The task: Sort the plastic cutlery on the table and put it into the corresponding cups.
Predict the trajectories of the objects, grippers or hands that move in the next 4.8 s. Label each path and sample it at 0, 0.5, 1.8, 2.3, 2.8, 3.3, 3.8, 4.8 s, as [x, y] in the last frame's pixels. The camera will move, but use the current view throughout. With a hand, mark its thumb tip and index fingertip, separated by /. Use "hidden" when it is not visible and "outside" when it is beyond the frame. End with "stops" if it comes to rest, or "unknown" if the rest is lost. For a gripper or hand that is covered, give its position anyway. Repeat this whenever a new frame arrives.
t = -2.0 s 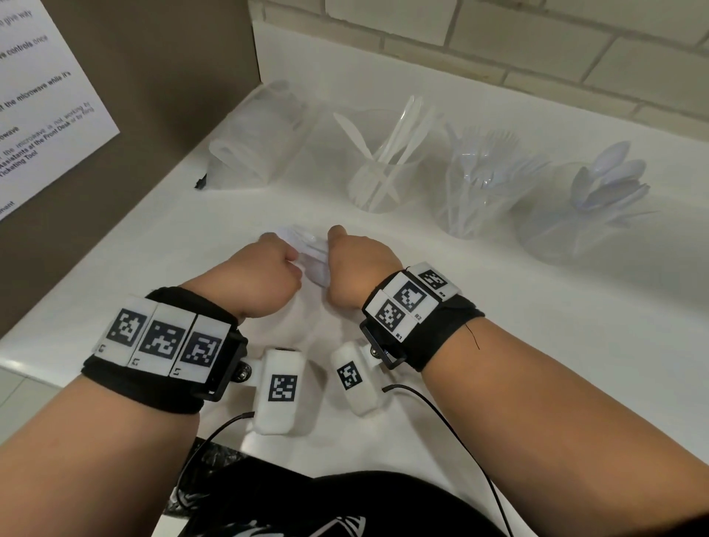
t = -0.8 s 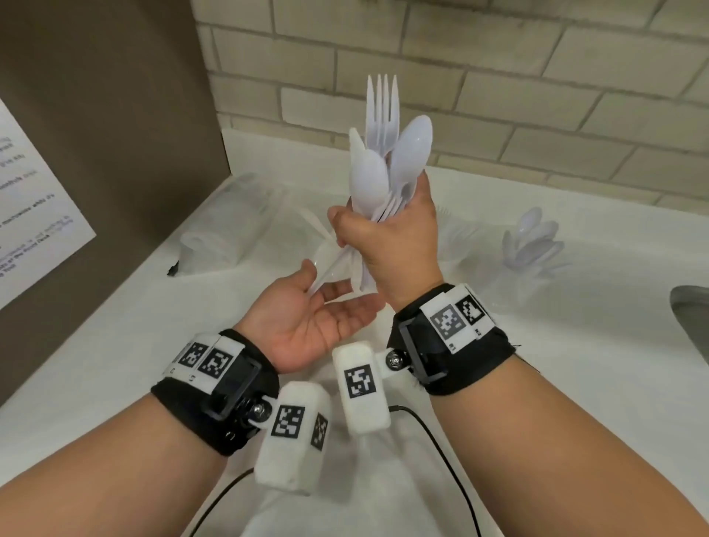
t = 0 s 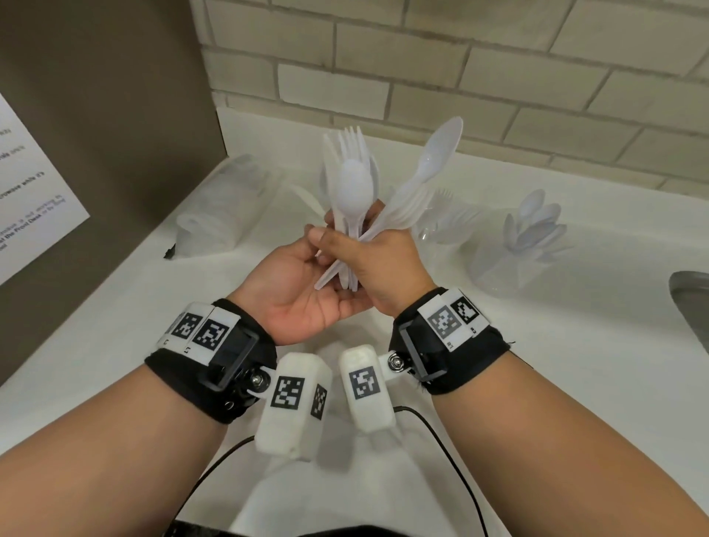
small bunch of white plastic cutlery: [354, 213] [332, 262] [316, 245] [317, 238] [264, 236] [292, 233] [355, 233] [386, 227]
white plastic knife: hidden hidden [334, 214] [343, 200] [367, 84] [348, 198] hidden hidden
left hand: [323, 224]/[373, 237] [360, 197]/[356, 152] [350, 227]/[344, 239] [338, 209]/[339, 244] [274, 206]/[284, 220] [305, 203]/[312, 220] [375, 228]/[378, 220] [397, 191]/[416, 223]
right hand: [316, 234]/[328, 224] [294, 312]/[312, 297] [334, 172]/[340, 162] [332, 145]/[341, 155] [389, 47]/[395, 61] [356, 167]/[371, 160] [355, 213]/[374, 166] [417, 176]/[421, 174]

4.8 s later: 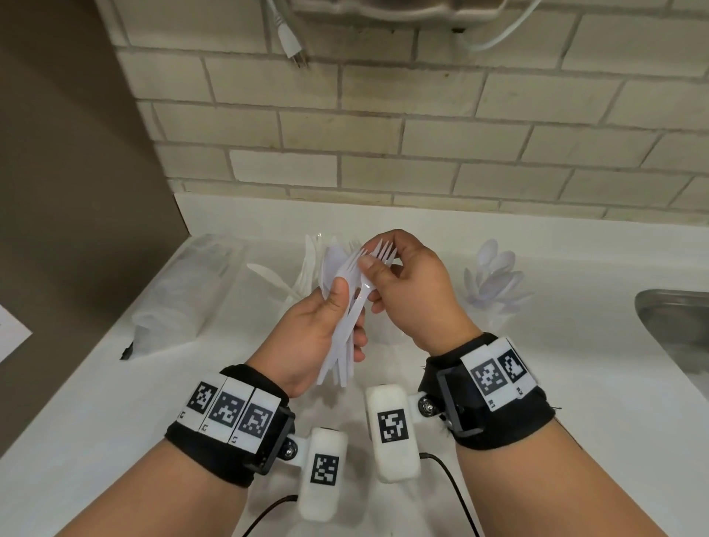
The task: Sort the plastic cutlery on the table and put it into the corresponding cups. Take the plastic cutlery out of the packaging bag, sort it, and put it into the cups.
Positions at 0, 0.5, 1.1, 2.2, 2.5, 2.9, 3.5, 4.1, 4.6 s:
small bunch of white plastic cutlery: [339, 312] [333, 304] [331, 306] [309, 303] [312, 307] [351, 326] [424, 299] hidden hidden
translucent bag with black zipper: [186, 295] [186, 295] [186, 295] [186, 295] [186, 295] [186, 295] [186, 295] [186, 295] [195, 283]
few white plastic forks: [357, 308] [362, 313] [373, 307] [396, 279] hidden hidden hidden hidden hidden
left hand: [343, 277]/[370, 301] [344, 284]/[368, 283] [342, 281]/[369, 297] [314, 277]/[333, 291] [318, 280]/[338, 294] [370, 313]/[385, 321] [408, 330]/[402, 329] [332, 331]/[343, 333] [217, 322]/[190, 290]
right hand: [364, 255]/[367, 255] [367, 254]/[366, 243] [369, 252]/[367, 255] [400, 246]/[392, 232] [409, 231]/[397, 236] [404, 243]/[395, 231] [434, 260]/[429, 256] [489, 265]/[475, 267] [423, 245]/[428, 217]

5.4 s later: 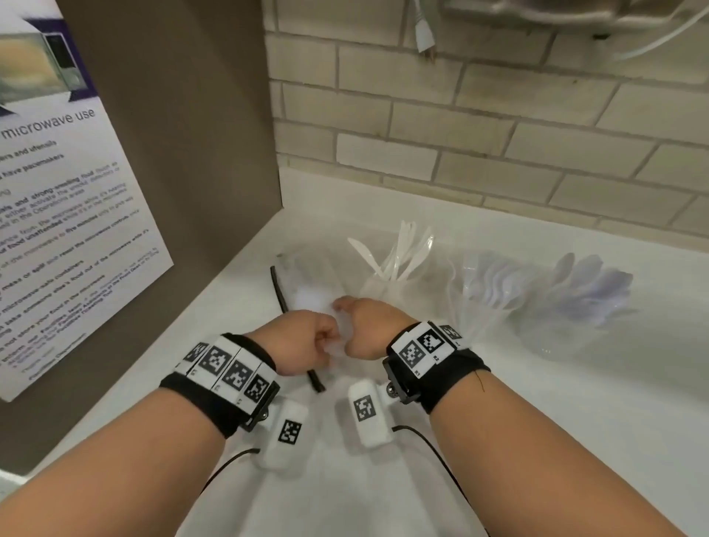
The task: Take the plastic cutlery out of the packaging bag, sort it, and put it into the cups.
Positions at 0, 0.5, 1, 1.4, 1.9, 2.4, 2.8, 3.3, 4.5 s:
translucent bag with black zipper: [314, 304] [393, 358] [419, 378] [419, 338] [423, 303] [454, 312] [393, 260] [460, 312] [445, 304]
left hand: [325, 358]/[333, 343] [364, 346]/[368, 335] [395, 376]/[400, 350] [400, 303]/[391, 290] [349, 215]/[350, 207] [472, 229]/[483, 232] [539, 217]/[531, 230] [365, 209]/[367, 219] [438, 261]/[441, 258]
right hand: [354, 344]/[334, 302] [436, 338]/[414, 312] [438, 383]/[430, 357] [445, 313]/[445, 319] [471, 270]/[469, 265] [515, 260]/[518, 232] [523, 237]/[534, 243] [603, 250]/[605, 254] [491, 281]/[486, 280]

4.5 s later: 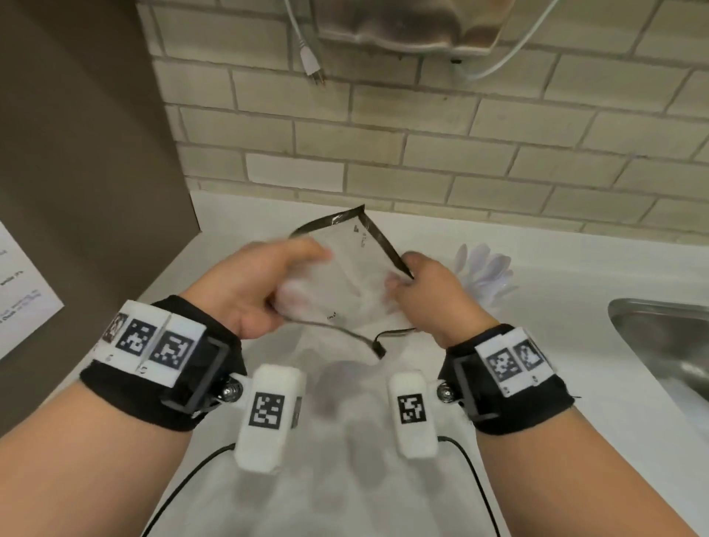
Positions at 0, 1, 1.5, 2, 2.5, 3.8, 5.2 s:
translucent bag with black zipper: [338, 304] [334, 339] [330, 364] [325, 378] [308, 390] [260, 396] [254, 386]
large bunch of white plastic cutlery: hidden hidden hidden [313, 360] [295, 371] [254, 376] [268, 301]
left hand: [329, 266]/[335, 263] [318, 300]/[320, 264] [300, 340]/[300, 281] [273, 350]/[313, 327] [252, 363]/[284, 332] [234, 404]/[232, 365] [211, 393]/[231, 339]
right hand: [388, 278]/[384, 278] [365, 346]/[349, 281] [359, 306]/[340, 295] [343, 383]/[325, 312] [331, 385]/[322, 333] [280, 385]/[263, 368] [247, 325]/[248, 315]

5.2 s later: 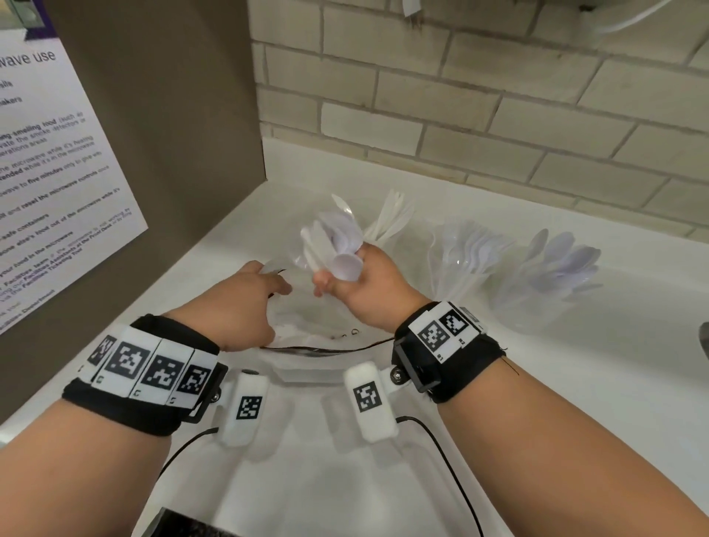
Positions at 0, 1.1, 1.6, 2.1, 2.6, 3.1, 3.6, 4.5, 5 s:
translucent bag with black zipper: [310, 332] [235, 257] stops
large bunch of white plastic cutlery: [335, 252] [406, 203] [370, 251] [322, 235] [351, 265] [351, 271] [334, 268] [317, 268] [340, 274]
stack of white plastic knives: hidden hidden hidden hidden [357, 251] [370, 255] [385, 256] hidden hidden
left hand: [269, 331]/[291, 285] [370, 223]/[416, 230] [403, 251]/[410, 247] [348, 211]/[351, 224] [381, 251]/[396, 239] [383, 246]/[395, 248] [359, 240]/[370, 250] [338, 253]/[348, 250] [368, 271]/[375, 264]
right hand: [313, 272]/[314, 263] [360, 213]/[370, 204] [335, 297]/[319, 269] [362, 228]/[383, 218] [337, 223]/[357, 197] [373, 220]/[363, 222] [391, 205]/[388, 217] [381, 197]/[379, 184] [344, 258]/[327, 199]

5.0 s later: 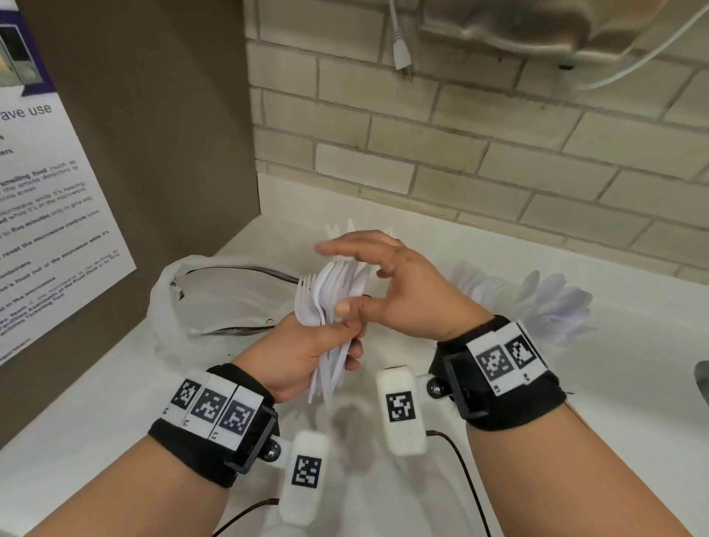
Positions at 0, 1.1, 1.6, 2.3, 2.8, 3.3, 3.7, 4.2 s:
large bunch of white plastic cutlery: [331, 323] [342, 325] [337, 326] [343, 338] [340, 340] [350, 326] [369, 319] [376, 310]
stack of white plastic forks: hidden hidden [356, 295] [453, 218] [389, 269] [487, 217] [452, 284] [431, 298]
left hand: [360, 321]/[367, 313] [374, 318]/[387, 312] [372, 322]/[382, 305] [368, 329]/[386, 331] [376, 343]/[393, 329] [385, 328]/[392, 325] [401, 320]/[408, 307] [409, 330]/[407, 301]
right hand: [335, 308]/[319, 250] [354, 276]/[360, 240] [355, 271]/[360, 267] [454, 190]/[450, 189] [357, 296]/[353, 268] [450, 191]/[448, 191] [401, 263]/[411, 258] [388, 282]/[396, 306]

